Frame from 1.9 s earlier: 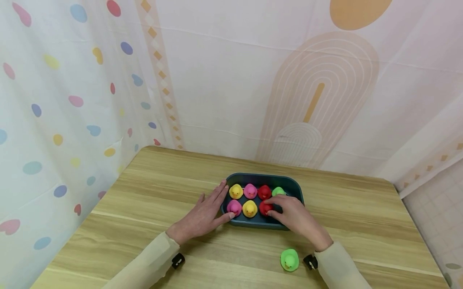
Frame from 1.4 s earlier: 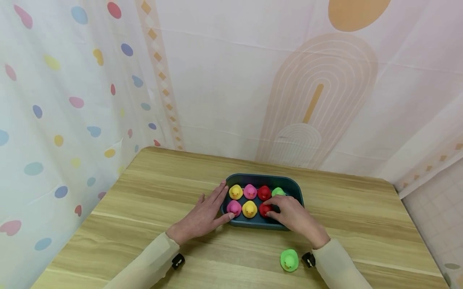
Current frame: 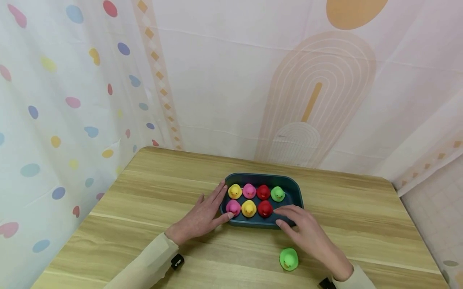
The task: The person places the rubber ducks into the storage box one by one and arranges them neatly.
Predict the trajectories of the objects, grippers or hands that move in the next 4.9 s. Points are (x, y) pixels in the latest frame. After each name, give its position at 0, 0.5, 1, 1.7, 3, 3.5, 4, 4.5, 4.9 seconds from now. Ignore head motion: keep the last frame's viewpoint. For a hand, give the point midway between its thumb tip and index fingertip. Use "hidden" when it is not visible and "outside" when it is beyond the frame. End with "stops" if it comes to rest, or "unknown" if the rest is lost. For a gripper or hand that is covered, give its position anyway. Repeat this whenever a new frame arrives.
green rubber duck: (289, 258) (289, 258) (289, 258) (289, 258) (287, 257) (286, 246) (284, 235) (284, 221) hidden
right hand: (263, 216) (269, 230) (273, 239) (274, 250) (273, 259) (274, 248) (274, 237) (274, 223) unknown

